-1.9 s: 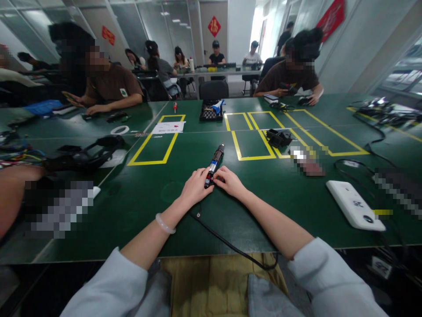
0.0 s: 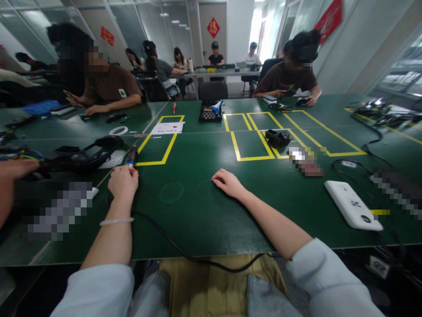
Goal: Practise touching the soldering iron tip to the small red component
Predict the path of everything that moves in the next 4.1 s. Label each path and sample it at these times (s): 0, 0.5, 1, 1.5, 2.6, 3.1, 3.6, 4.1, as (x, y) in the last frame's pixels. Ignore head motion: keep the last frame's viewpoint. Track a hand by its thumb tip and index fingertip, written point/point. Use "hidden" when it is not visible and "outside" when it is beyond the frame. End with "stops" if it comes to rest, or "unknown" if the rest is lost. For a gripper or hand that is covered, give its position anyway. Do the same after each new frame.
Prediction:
black corded soldering iron with blue label: (131, 162) (130, 164) (130, 164) (130, 164) (142, 164) (198, 163) (215, 168) (215, 166)
left hand: (137, 171)/(133, 171) (210, 178)/(211, 169) (211, 183)/(212, 173) (211, 180)/(212, 178) (155, 174)/(144, 169) (199, 181)/(197, 165) (211, 187)/(213, 169) (214, 182)/(212, 168)
right hand: (215, 181)/(212, 182) (214, 184)/(210, 174) (213, 182)/(213, 180) (212, 180)/(213, 176) (211, 182)/(213, 180) stops

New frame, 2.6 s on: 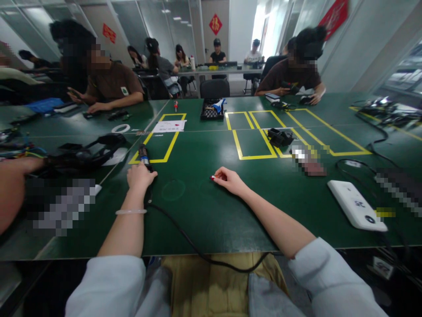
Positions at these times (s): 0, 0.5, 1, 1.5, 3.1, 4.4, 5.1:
black corded soldering iron with blue label: (144, 161) (201, 161) (218, 165) (219, 163) (140, 160) stops
left hand: (158, 171)/(147, 167) (202, 179)/(199, 163) (213, 185)/(216, 167) (216, 180)/(215, 166) (167, 163)/(165, 163) (216, 181)/(217, 176) (158, 166)/(145, 158)

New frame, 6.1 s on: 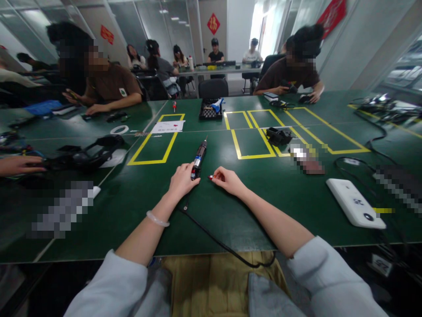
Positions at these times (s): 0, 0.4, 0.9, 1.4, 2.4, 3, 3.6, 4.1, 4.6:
black corded soldering iron with blue label: (198, 161) (216, 166) (217, 165) (215, 163) (133, 161) stops
left hand: (199, 179)/(195, 163) (212, 186)/(212, 168) (214, 183)/(213, 168) (211, 180)/(209, 165) (143, 171)/(130, 164) (186, 167)/(186, 166) (213, 182)/(214, 170) (214, 180)/(214, 176) (185, 165)/(183, 159)

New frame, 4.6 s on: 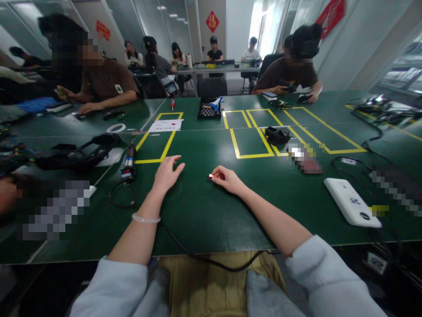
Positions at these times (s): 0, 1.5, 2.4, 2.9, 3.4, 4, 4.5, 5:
black corded soldering iron with blue label: (129, 162) (215, 166) (218, 166) (191, 160) (134, 160) stops
left hand: (183, 165)/(181, 158) (209, 186)/(211, 168) (215, 183)/(214, 168) (190, 174)/(186, 161) (143, 170)/(129, 165) (163, 163)/(161, 161) (210, 184)/(213, 173) (211, 185)/(213, 180)

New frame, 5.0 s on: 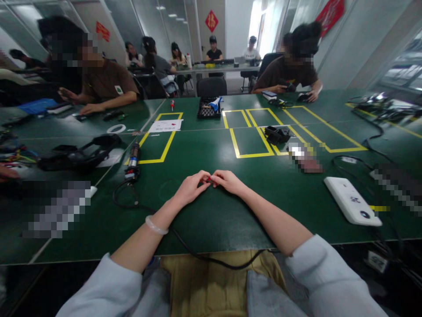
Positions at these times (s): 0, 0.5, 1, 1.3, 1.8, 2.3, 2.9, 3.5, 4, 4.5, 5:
black corded soldering iron with blue label: (133, 162) (133, 162) (133, 162) (133, 161) (177, 157) (210, 164) (213, 165) (192, 161) (133, 162) (131, 164) (127, 165)
left hand: (210, 184)/(212, 180) (205, 178)/(207, 178) (146, 173)/(130, 168) (147, 173)/(134, 169) (183, 173)/(176, 162) (209, 184)/(207, 167) (213, 182)/(210, 167) (190, 176)/(185, 165) (141, 173)/(128, 172) unknown
right hand: (210, 178)/(212, 183) (211, 182)/(212, 179) (212, 183)/(212, 180) (211, 183)/(212, 180) (211, 182)/(212, 179) (211, 180)/(214, 177) (212, 179)/(213, 182) (214, 179)/(212, 180) (214, 179)/(212, 181) (213, 180)/(212, 182) (214, 181)/(210, 174)

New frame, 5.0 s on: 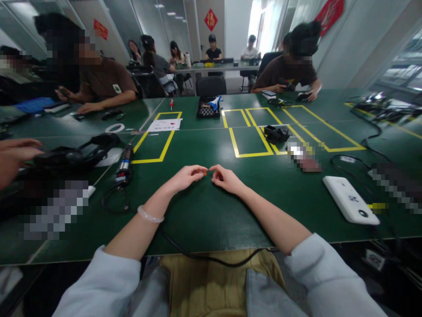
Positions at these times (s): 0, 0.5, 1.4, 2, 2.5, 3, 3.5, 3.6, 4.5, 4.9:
black corded soldering iron with blue label: (124, 165) (124, 165) (124, 165) (125, 164) (163, 158) (211, 163) (214, 164) (214, 164) (181, 158) (133, 161)
left hand: (205, 176)/(208, 171) (210, 180)/(211, 169) (184, 167)/(183, 161) (139, 174)/(122, 173) (170, 172)/(162, 165) (208, 182)/(207, 166) (210, 184)/(211, 167) (210, 184)/(211, 166) (181, 171)/(175, 161) (143, 170)/(128, 167)

